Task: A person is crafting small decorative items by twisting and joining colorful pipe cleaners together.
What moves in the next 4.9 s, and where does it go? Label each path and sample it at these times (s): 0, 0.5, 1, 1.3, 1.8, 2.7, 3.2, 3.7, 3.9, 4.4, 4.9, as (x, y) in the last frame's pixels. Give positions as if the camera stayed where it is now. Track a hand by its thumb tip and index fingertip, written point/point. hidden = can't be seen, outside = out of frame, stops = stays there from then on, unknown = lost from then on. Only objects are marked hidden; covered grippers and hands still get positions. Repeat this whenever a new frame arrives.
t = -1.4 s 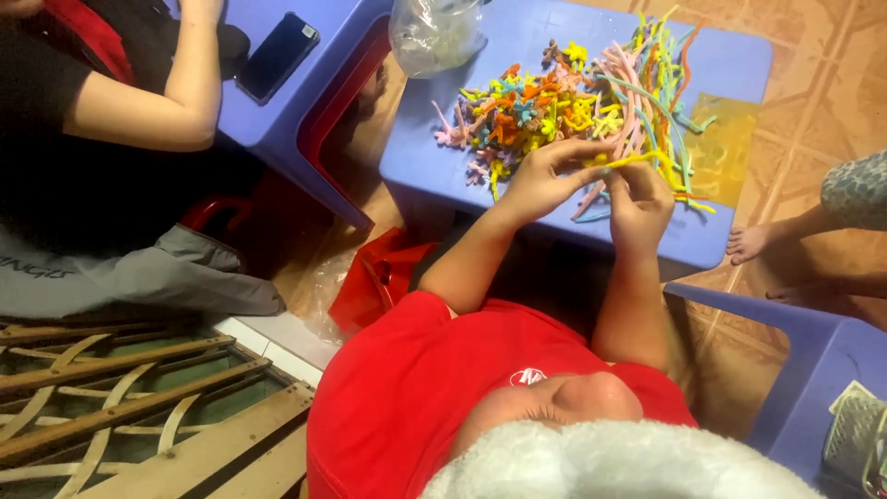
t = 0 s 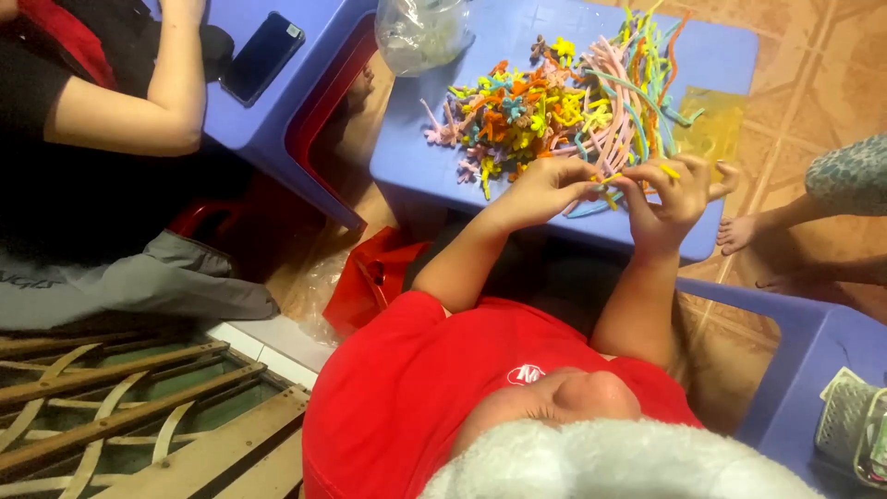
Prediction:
yellow pipe cleaner: (631, 175) (615, 160) (605, 161) (605, 169) (605, 174) (607, 167) (600, 180) (602, 184) (611, 186) (614, 194) (610, 180)
left hand: (596, 189)/(607, 182) (591, 155)/(596, 144) (597, 159)/(602, 145) (600, 166)/(605, 162) (600, 170)/(604, 163) (583, 148)/(600, 142) (591, 167)/(596, 160) (590, 179)/(596, 166) (594, 187)/(599, 179) (598, 202)/(606, 193) (601, 177)/(610, 164)
right hand: (610, 166)/(623, 166) (574, 178)/(578, 174) (601, 165)/(599, 164) (610, 170)/(609, 170) (594, 174)/(597, 179) (616, 163)/(616, 165) (606, 174)/(610, 174) (597, 184)/(605, 177) (606, 184)/(610, 183) (617, 185)/(633, 182) (602, 180)/(612, 177)

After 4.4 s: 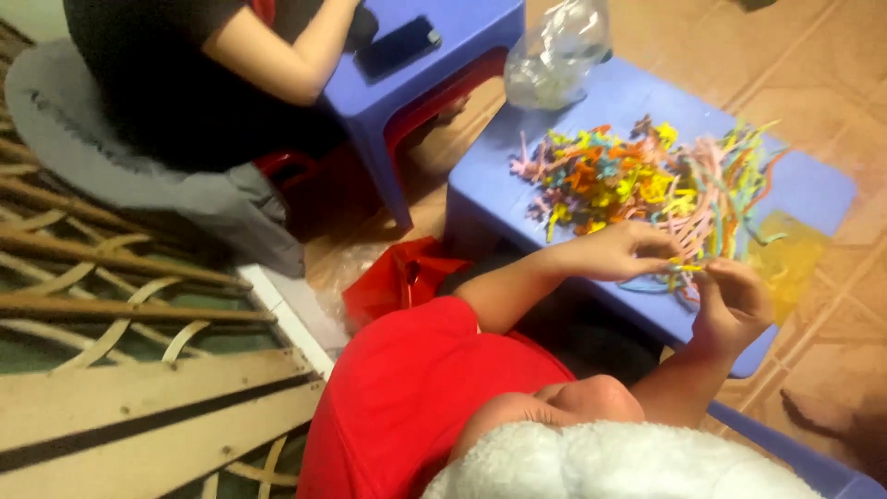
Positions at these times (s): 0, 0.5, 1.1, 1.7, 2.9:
yellow pipe cleaner: (692, 266) (692, 251) (694, 234) (688, 238) (671, 245)
left hand: (675, 267)/(684, 262) (686, 245)/(698, 237) (686, 239)/(696, 218) (685, 231)/(693, 228) (670, 235)/(678, 230)
right hand: (696, 260)/(713, 261) (683, 249)/(695, 249) (702, 247)/(719, 247) (695, 238)/(696, 244) (690, 249)/(684, 248)

